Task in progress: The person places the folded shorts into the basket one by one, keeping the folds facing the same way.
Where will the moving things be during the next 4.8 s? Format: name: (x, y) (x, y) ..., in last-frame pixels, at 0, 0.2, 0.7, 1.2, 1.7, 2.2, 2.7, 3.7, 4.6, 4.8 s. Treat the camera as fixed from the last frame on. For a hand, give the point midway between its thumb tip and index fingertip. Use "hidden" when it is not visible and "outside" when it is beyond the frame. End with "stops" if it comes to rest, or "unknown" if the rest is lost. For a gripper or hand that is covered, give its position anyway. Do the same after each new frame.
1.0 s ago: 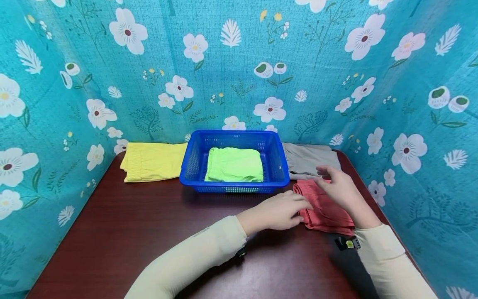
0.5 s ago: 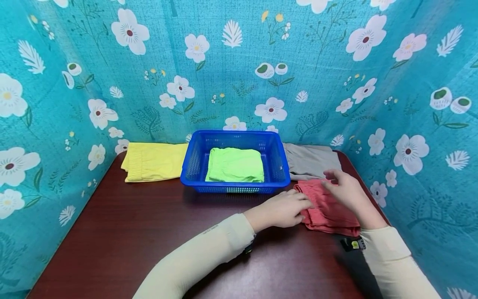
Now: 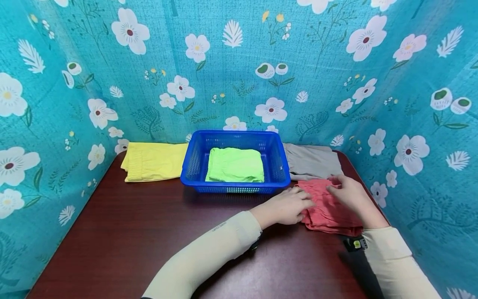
folded red shorts: (326, 207) (326, 207) (327, 207) (326, 208) (324, 211) (321, 213) (317, 216) (311, 219) (301, 222) (299, 223)
left hand: (316, 211) (315, 212) (314, 212) (315, 214) (313, 218) (310, 221) (307, 225) (302, 231) (291, 236) (289, 236)
right hand: (333, 183) (334, 186) (330, 195) (328, 199) (327, 201) (324, 204) (322, 206) (316, 208) (307, 213) (305, 213)

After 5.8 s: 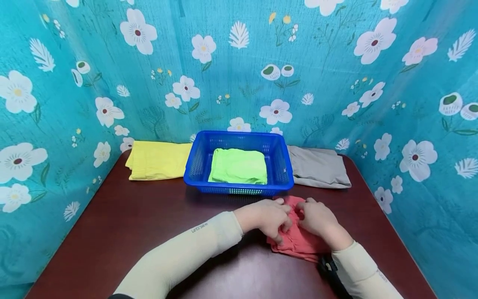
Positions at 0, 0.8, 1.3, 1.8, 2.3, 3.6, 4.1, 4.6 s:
folded red shorts: (296, 228) (278, 228) (271, 228) (262, 228) (255, 229) (249, 230) stops
left hand: (286, 240) (267, 240) (260, 239) (251, 240) (243, 240) (235, 241) (234, 240) (236, 237)
right hand: (303, 217) (286, 218) (279, 217) (269, 217) (262, 217) (260, 222) stops

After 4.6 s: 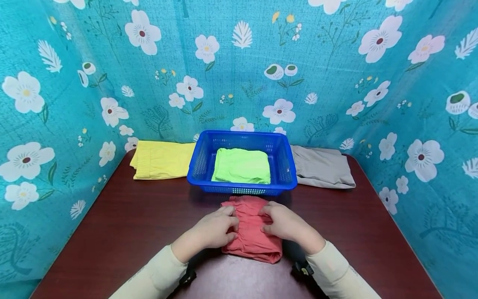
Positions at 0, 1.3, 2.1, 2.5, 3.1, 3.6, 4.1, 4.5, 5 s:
left hand: (239, 236) (238, 217) (232, 208) (229, 211) (233, 209) (234, 209) (239, 210) (233, 207) (237, 210)
right hand: (264, 223) (282, 224) (278, 222) (280, 223) (278, 223) (276, 220) stops

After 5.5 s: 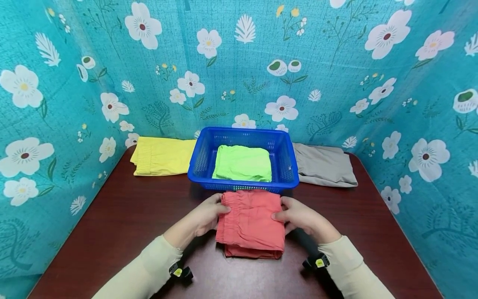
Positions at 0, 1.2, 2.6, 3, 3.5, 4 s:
folded red shorts: (251, 223) (251, 210) (245, 160) (245, 156) stops
left hand: (233, 205) (228, 191) (228, 143) stops
right hand: (275, 212) (279, 198) (277, 151) (275, 146) stops

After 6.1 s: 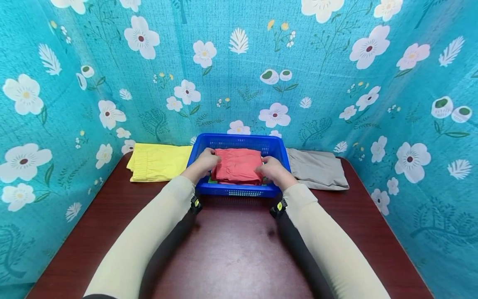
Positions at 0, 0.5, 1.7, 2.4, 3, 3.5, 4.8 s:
left hand: (221, 156) (222, 154) (248, 160) (263, 167) (281, 179) (291, 191) (298, 207)
right hand: (262, 165) (263, 165) (267, 166) (281, 160) (297, 157) (307, 159) (311, 166)

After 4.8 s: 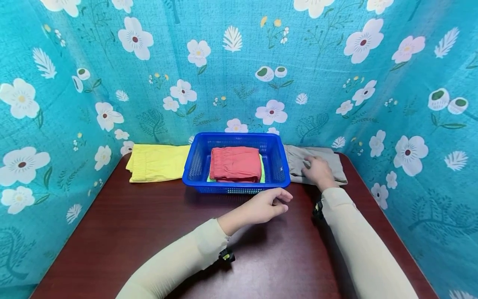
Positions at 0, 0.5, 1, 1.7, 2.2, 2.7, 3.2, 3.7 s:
folded gray shorts: (315, 165) (315, 166) (316, 168) (319, 172) (320, 176) (321, 178) (321, 181) (321, 183)
left hand: (295, 204) (293, 206) (302, 205) (317, 202) (321, 202) (316, 198) (310, 197) (310, 202)
right hand: (309, 163) (306, 169) (308, 173) (310, 179) (313, 186) (316, 189) stops

